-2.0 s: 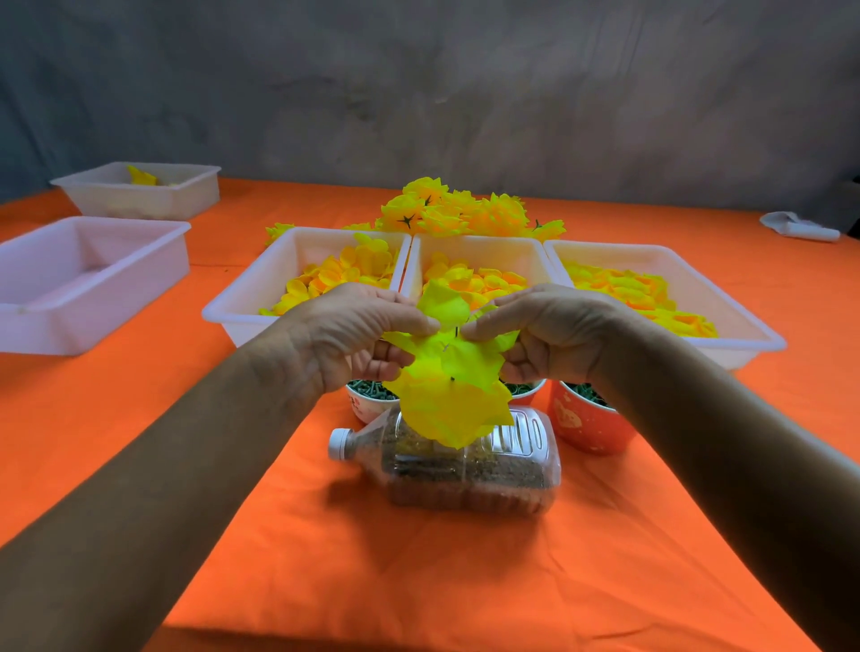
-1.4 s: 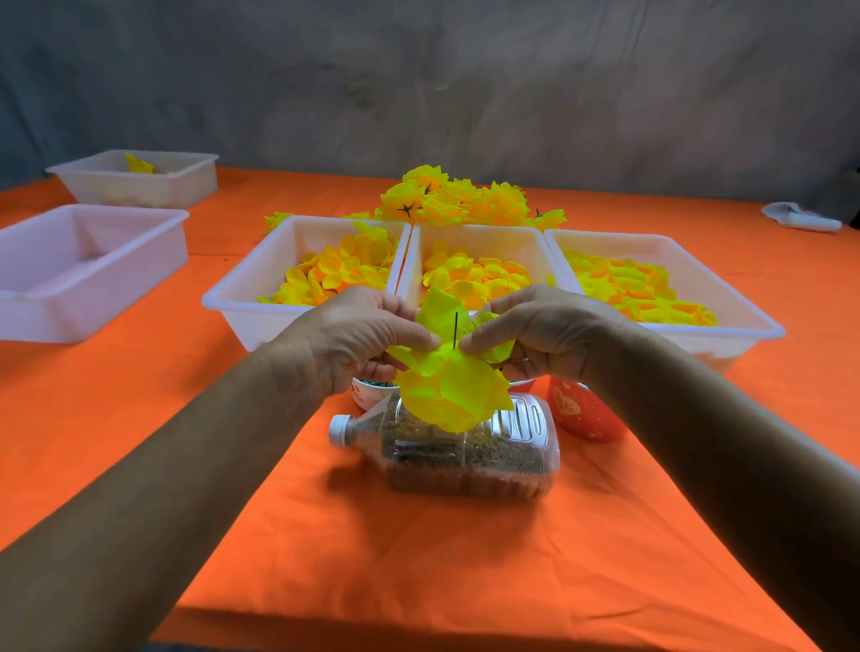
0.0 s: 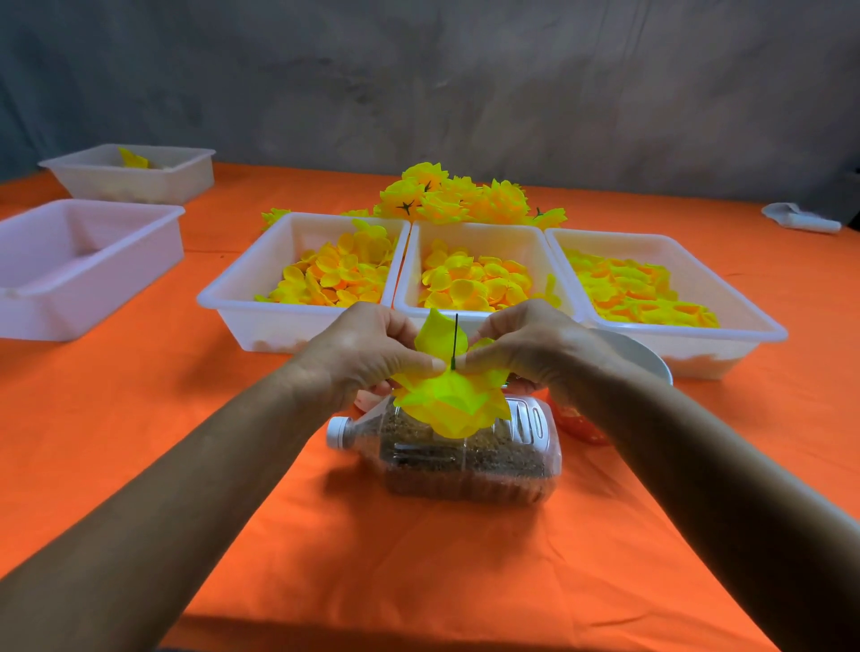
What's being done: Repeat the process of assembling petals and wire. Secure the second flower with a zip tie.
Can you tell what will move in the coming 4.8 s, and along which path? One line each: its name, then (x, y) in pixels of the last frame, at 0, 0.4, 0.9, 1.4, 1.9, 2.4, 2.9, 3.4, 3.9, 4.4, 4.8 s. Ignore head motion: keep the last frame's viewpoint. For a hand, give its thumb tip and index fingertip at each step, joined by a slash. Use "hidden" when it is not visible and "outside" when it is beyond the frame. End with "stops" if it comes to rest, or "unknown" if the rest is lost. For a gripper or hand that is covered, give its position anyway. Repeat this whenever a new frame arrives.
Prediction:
green star-shaped plastic calyx: hidden hidden hidden hidden hidden hidden hidden hidden (595, 312) (493, 281) (466, 294)
left hand: (443, 369)/(428, 355) (465, 355)/(458, 345) (481, 364)/(461, 365) (471, 371)/(450, 370) (468, 369)/(451, 368) (468, 371)/(450, 372) (468, 371)/(449, 370) (467, 370)/(450, 372) (466, 370)/(451, 368) (464, 337)/(454, 323) (463, 269)/(460, 300)
right hand: (448, 365)/(463, 348) (448, 357)/(456, 355) (460, 366)/(462, 369) (588, 366)/(585, 356) (574, 376)/(580, 377) (577, 379)/(594, 378) (589, 382)/(590, 384) (610, 368)/(601, 358) (602, 311)/(602, 299) (509, 282)/(496, 266) (476, 295)/(470, 282)

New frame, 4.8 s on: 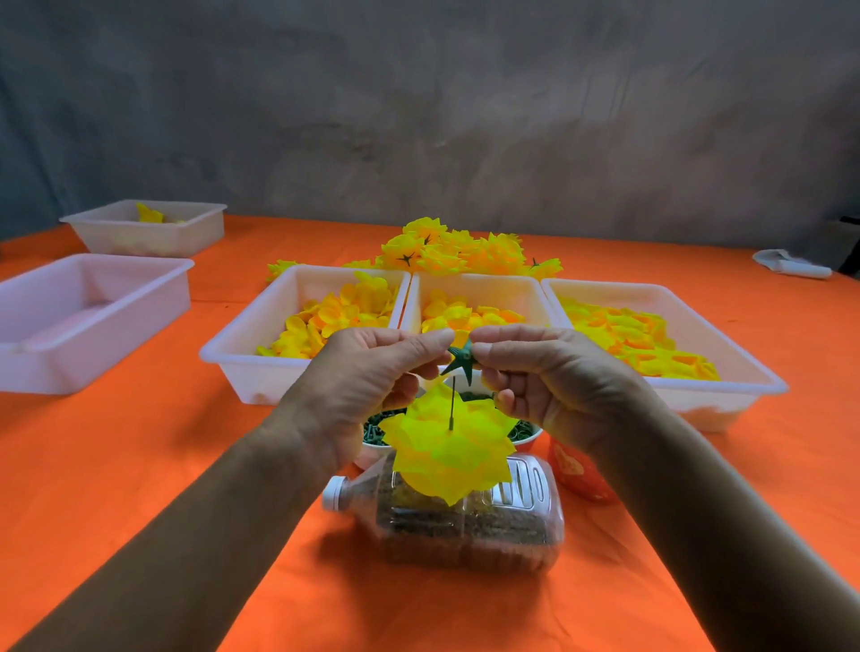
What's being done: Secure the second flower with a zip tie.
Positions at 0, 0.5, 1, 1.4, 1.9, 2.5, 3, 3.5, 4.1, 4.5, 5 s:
green star-shaped plastic calyx: (461, 359) (456, 378) stops
left hand: (457, 337)/(455, 364) (453, 373)/(443, 381) (447, 370)/(431, 372) (443, 376)/(435, 376) (446, 380)/(443, 377) (453, 381)/(448, 377) (443, 375)/(443, 374) (443, 374)/(440, 382) (442, 375)/(441, 380) (444, 373)/(439, 380) (443, 373)/(442, 367)
right hand: (471, 360)/(465, 345) (455, 372)/(459, 363) (454, 381)/(456, 371) (451, 380)/(451, 369) (451, 382)/(444, 370) (454, 380)/(445, 370) (455, 386)/(444, 373) (453, 379)/(444, 371) (451, 388)/(443, 376) (458, 391)/(446, 378) (457, 385)/(442, 369)

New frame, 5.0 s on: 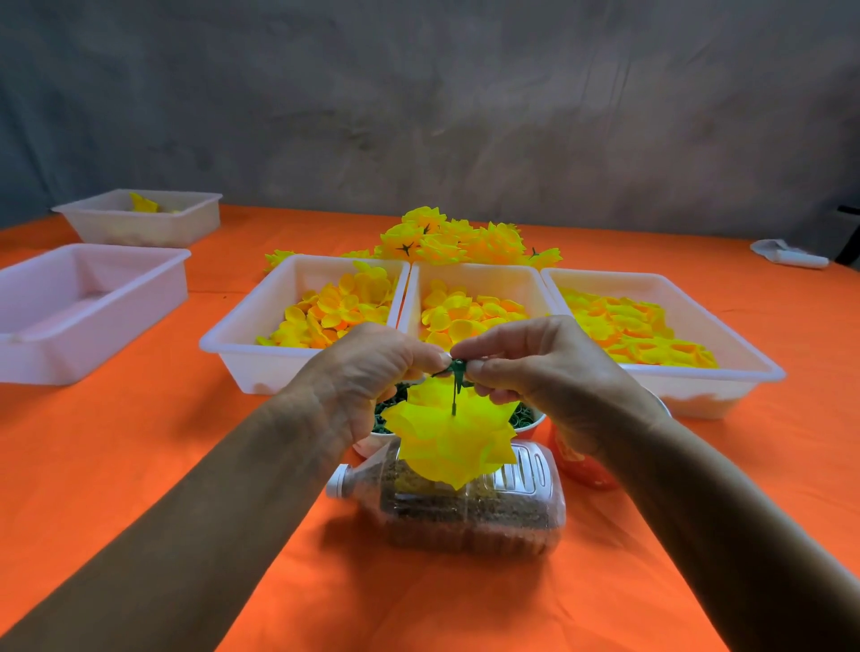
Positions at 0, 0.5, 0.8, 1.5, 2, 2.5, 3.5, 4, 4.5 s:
green star-shaped plastic calyx: (457, 368) (463, 352) (459, 357) (455, 367) (452, 373) (453, 369) (460, 375) (459, 385) (452, 410)
left hand: (446, 361)/(445, 355) (448, 365)/(450, 360) (471, 379)/(445, 370) (477, 370)/(441, 355) (465, 388)/(446, 360) (439, 364)/(430, 371) (439, 347)/(433, 355) (437, 362)/(434, 367) (439, 401)/(429, 407)
right hand: (460, 373)/(446, 356) (466, 356)/(458, 352) (463, 362)/(454, 358) (465, 364)/(451, 354) (477, 368)/(463, 358) (470, 370)/(463, 366) (470, 370)/(465, 365) (464, 378)/(451, 374) (441, 402)/(448, 402)

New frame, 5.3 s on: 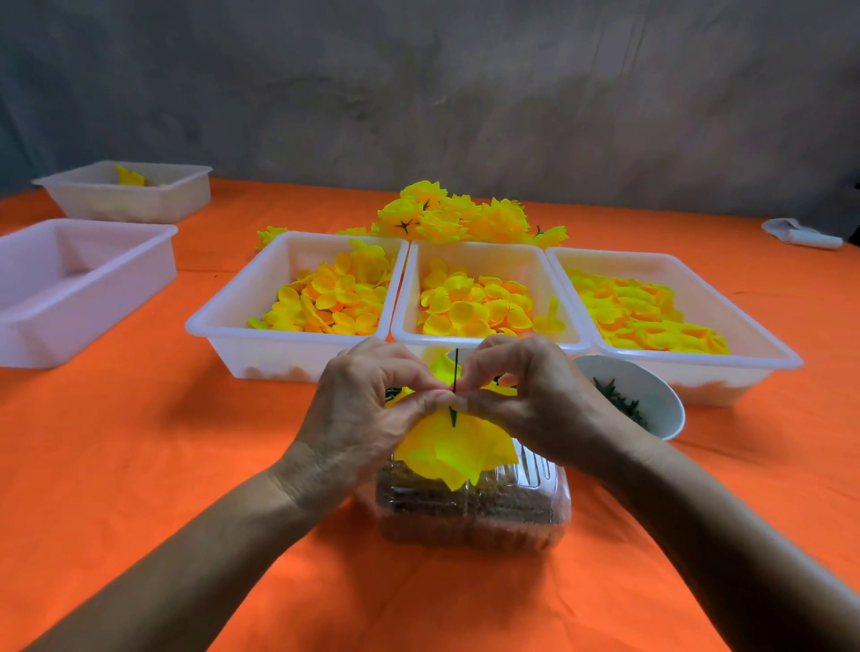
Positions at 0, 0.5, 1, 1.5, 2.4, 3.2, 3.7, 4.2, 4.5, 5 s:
left hand: (463, 396)/(446, 394) (450, 397)/(450, 388) (458, 404)/(456, 389) (453, 404)/(455, 385) (454, 414)/(448, 408) (465, 382)/(460, 381) (464, 376)/(459, 381) (464, 391)/(459, 392) (459, 388)/(456, 391) (472, 394)/(464, 394)
right hand: (437, 396)/(458, 399) (455, 403)/(454, 397) (452, 406)/(447, 398) (462, 409)/(453, 391) (450, 413)/(454, 409) (438, 419)/(455, 418) (433, 401)/(453, 411) (448, 394)/(457, 424) (444, 396)/(452, 420) (450, 423)/(441, 401)

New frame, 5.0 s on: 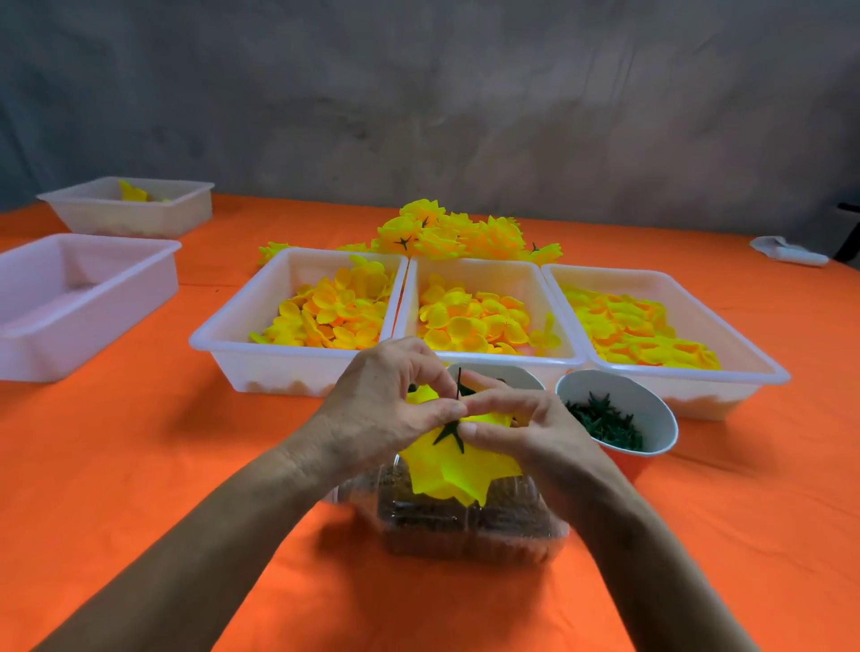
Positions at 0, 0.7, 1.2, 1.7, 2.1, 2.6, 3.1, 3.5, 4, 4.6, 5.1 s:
yellow fabric flower: (458, 446) (455, 448) (455, 451) (451, 450) (448, 447) (443, 442) (438, 402) (444, 397) (546, 243) (529, 315) (493, 326)
green star-shaped plastic calyx: (451, 429) (450, 429) (457, 427) (456, 436) (456, 435) (449, 431) (450, 389) (451, 383) hidden hidden hidden
left hand: (472, 408)/(465, 408) (467, 407)/(458, 409) (474, 406)/(458, 412) (451, 437)/(454, 414) (455, 434)/(451, 421) (365, 422)/(388, 405) (459, 450)/(451, 415) (450, 442)/(466, 419) (473, 440)/(461, 426) (530, 254)/(507, 278) (489, 261)/(484, 267)
right hand: (450, 437)/(443, 415) (446, 434)/(431, 423) (436, 426)/(446, 408) (440, 425)/(445, 425) (443, 423)/(452, 430) (443, 421)/(446, 421) (446, 370)/(447, 377) (448, 364)/(449, 373) (563, 244)/(562, 244) (528, 324)/(499, 310) (469, 357)/(473, 344)

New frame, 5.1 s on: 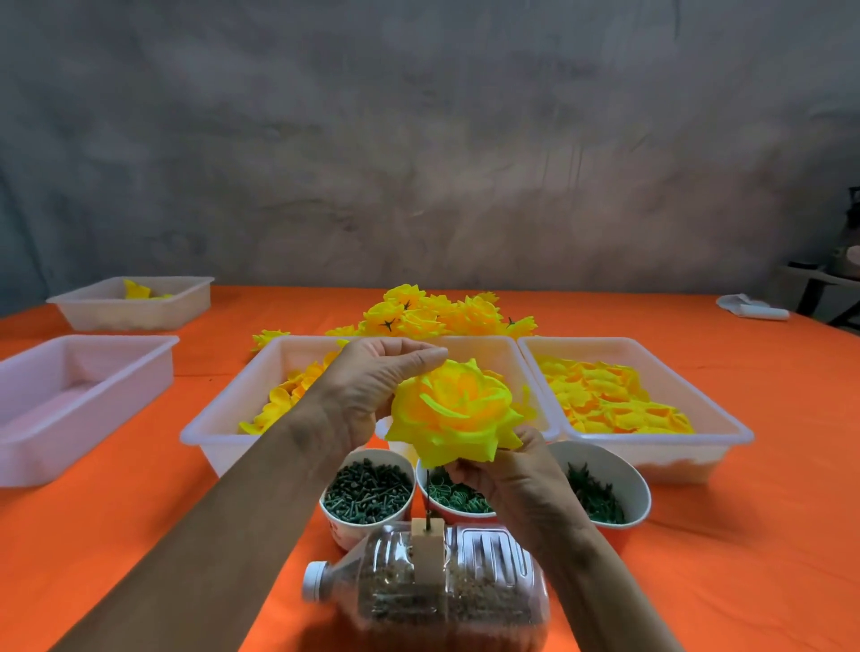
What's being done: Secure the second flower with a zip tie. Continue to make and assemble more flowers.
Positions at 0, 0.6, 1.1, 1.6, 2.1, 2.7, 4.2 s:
yellow fabric flower: (456, 411) (435, 392) (452, 395) (442, 402) (442, 404) (444, 396) (501, 304)
left hand: (446, 355)/(446, 358) (397, 363)/(387, 363) (406, 362)/(396, 361) (413, 378)/(396, 380) (403, 383)/(385, 376) (406, 393)/(399, 390) (406, 337)/(406, 335)
right hand: (435, 442)/(438, 429) (420, 423)/(421, 417) (438, 425)/(433, 407) (430, 425)/(427, 423) (433, 427)/(434, 427) (428, 418)/(430, 411) (487, 326)/(494, 322)

